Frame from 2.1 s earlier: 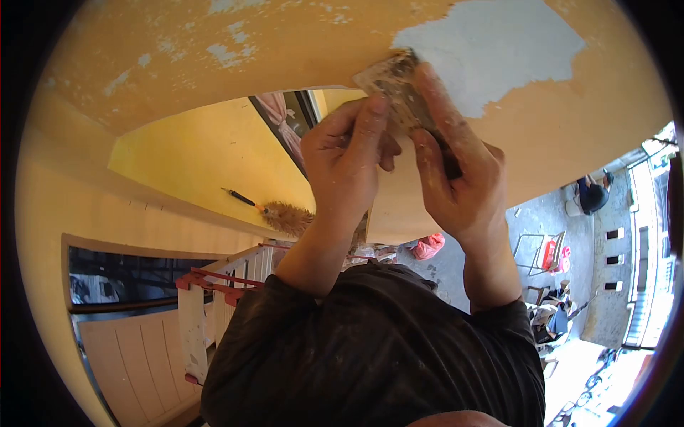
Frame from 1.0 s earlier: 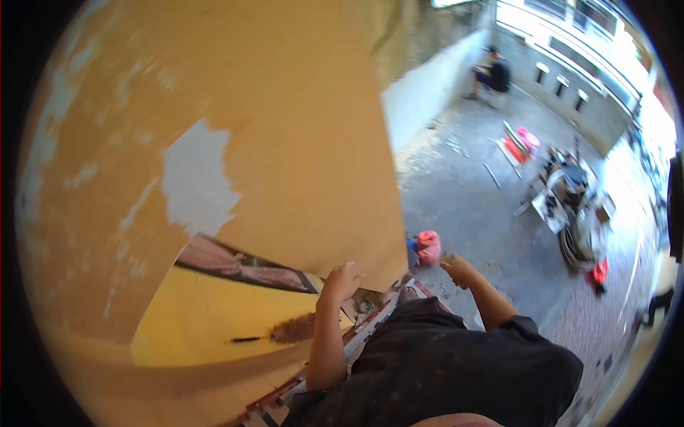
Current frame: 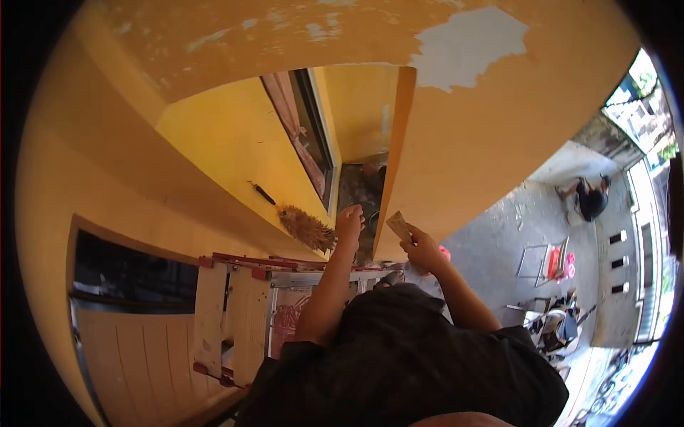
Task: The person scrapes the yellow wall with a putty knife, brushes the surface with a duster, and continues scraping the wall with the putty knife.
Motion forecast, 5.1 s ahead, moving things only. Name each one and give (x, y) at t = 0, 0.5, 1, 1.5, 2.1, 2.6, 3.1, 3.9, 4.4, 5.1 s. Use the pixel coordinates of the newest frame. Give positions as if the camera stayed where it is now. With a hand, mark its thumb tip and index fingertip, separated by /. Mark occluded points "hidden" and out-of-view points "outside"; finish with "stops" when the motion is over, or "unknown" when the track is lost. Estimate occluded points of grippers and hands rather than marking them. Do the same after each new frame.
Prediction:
metal putty knife: (404, 231) (437, 147) (428, 92) (424, 90) (421, 97) (420, 97) (412, 90) (414, 99) (432, 97) (425, 86)
left hand: (358, 205)/(360, 206) (412, 143)/(418, 154) (409, 91)/(417, 104) (408, 86)/(417, 100) (406, 94)/(412, 105) (406, 97)/(410, 110) (397, 90)/(405, 101) (398, 97)/(403, 110) (409, 89)/(410, 102) (405, 86)/(409, 95)
right hand: (403, 243)/(405, 222) (438, 159)/(440, 165) (436, 108)/(437, 106) (433, 102)/(432, 102) (427, 112)/(422, 114) (426, 111)/(419, 105) (423, 103)/(416, 102) (421, 116)/(418, 107) (435, 108)/(435, 98) (428, 114)/(418, 81)

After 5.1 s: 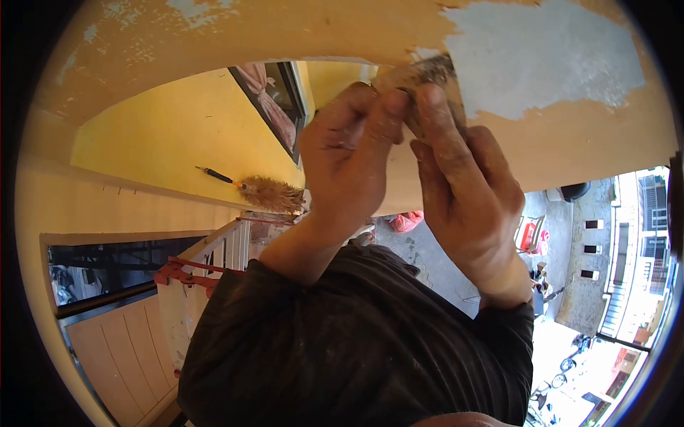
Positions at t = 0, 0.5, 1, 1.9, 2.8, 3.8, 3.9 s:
metal putty knife: (436, 107) (438, 120) (431, 118) (428, 129) (441, 120) (438, 117) (436, 114)
left hand: (398, 105)/(401, 119) (398, 98)/(406, 107) (397, 94)/(407, 97) (391, 106)/(401, 111) (405, 95)/(411, 96) stops
right hand: (428, 147)/(425, 96) (429, 149)/(431, 98) (418, 144)/(422, 91) (416, 141)/(416, 92) (429, 137)/(431, 88) (430, 136)/(433, 83) (429, 134)/(432, 80)

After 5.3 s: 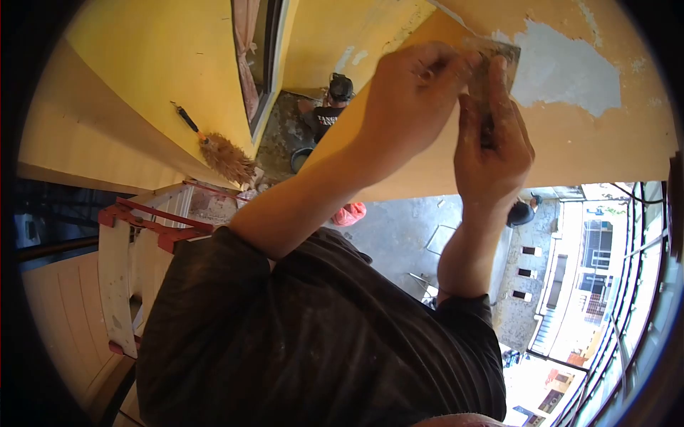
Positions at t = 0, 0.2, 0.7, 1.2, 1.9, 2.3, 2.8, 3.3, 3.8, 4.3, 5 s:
metal putty knife: (487, 90) (485, 84) (485, 88) (481, 111) (498, 107) (500, 89) (495, 88) (496, 85) (457, 114) (375, 181) (382, 222)
left hand: (472, 63)/(467, 69) (465, 54)/(462, 61) (472, 61)/(467, 64) (464, 54)/(467, 69) (488, 58)/(474, 75) (484, 52)/(470, 71) (477, 64)/(465, 74) (479, 62)/(468, 74) (434, 93)/(432, 88) (331, 152)/(326, 133) (388, 192)/(387, 166)
right hand: (472, 102)/(492, 61) (473, 93)/(496, 54) (468, 97)/(499, 60) (477, 96)/(504, 61) (499, 136)/(498, 105) (497, 85)/(477, 107) (495, 91)/(473, 113) (499, 89)/(475, 111) (447, 123)/(432, 111) (374, 190)/(371, 196) (389, 231)/(374, 227)

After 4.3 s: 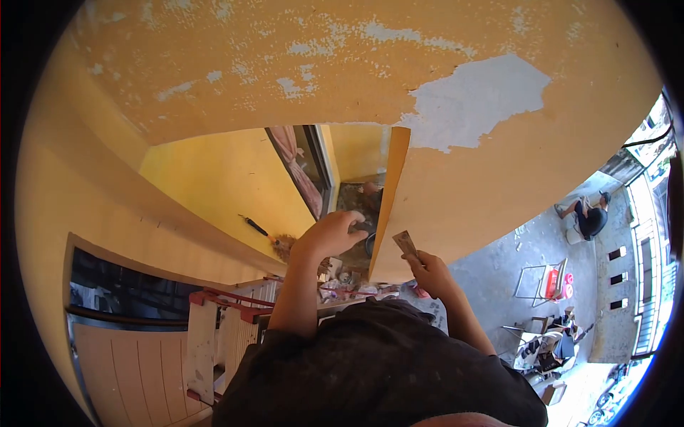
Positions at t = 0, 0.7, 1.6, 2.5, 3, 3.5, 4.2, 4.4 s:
metal putty knife: (409, 250) (426, 283) (455, 200) (434, 163) (438, 157) (438, 155) (445, 148) (446, 147)
left hand: (363, 236)/(357, 222) (403, 257)/(401, 236) (452, 207)/(448, 205) (426, 156)/(421, 154) (437, 145)/(426, 153) (438, 144)/(424, 145) (448, 137)/(435, 134) (447, 136)/(433, 133)
right hand: (409, 258)/(411, 263) (432, 289)/(422, 288) (453, 205)/(445, 207) (429, 175)/(427, 165) (427, 169)/(430, 160) (427, 166)/(428, 160) (432, 161)/(435, 138) (435, 161)/(435, 139)

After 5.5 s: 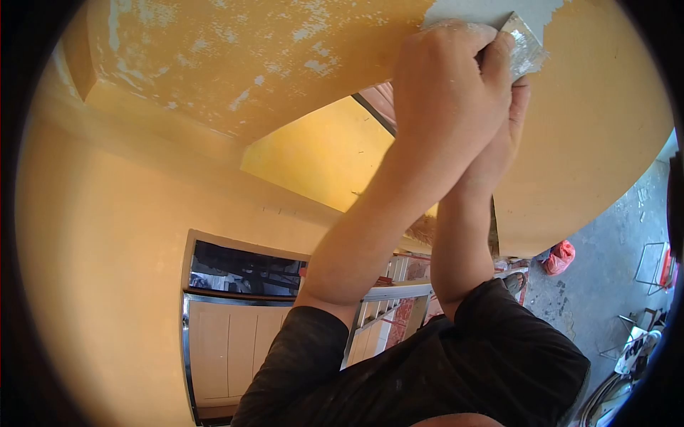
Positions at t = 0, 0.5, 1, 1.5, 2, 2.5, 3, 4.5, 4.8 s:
metal putty knife: (513, 59) (516, 84) (514, 70) (507, 75) (510, 60) (507, 34) (506, 61) (506, 43) (506, 41)
left hand: (507, 46)/(493, 51) (509, 71)/(492, 70) (504, 52)/(488, 53) (497, 57)/(486, 60) (501, 39)/(486, 43) (499, 11)/(482, 33) (495, 42)/(481, 48) (494, 23)/(480, 31) (496, 21)/(477, 28)
right hand: (502, 76)/(489, 63) (502, 97)/(497, 82) (508, 87)/(504, 76) (500, 88)/(493, 79) (500, 74)/(497, 62) (498, 48)/(493, 49) (499, 78)/(491, 56) (500, 62)/(495, 48) (499, 62)/(490, 55)

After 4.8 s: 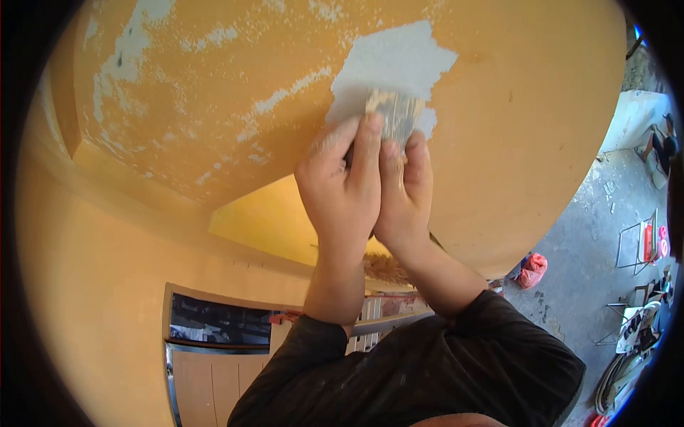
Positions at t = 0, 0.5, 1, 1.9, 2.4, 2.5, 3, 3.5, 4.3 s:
metal putty knife: (391, 127) (409, 172) (411, 147) (401, 128) (405, 101) (397, 105) (401, 129) (401, 115) (405, 113)
left hand: (376, 118)/(368, 120) (393, 163)/(392, 173) (396, 135)/(392, 140) (388, 120)/(380, 124) (384, 102)/(375, 104) (384, 108)/(376, 109) (390, 121)/(379, 124) (390, 107)/(379, 112) (394, 105)/(374, 111)
right hand: (387, 146)/(381, 140) (408, 197)/(408, 179) (381, 196)/(421, 146) (330, 197)/(403, 127) (327, 178)/(384, 103) (327, 191)/(389, 122) (339, 204)/(409, 134) (326, 196)/(412, 123) (324, 205)/(419, 128)

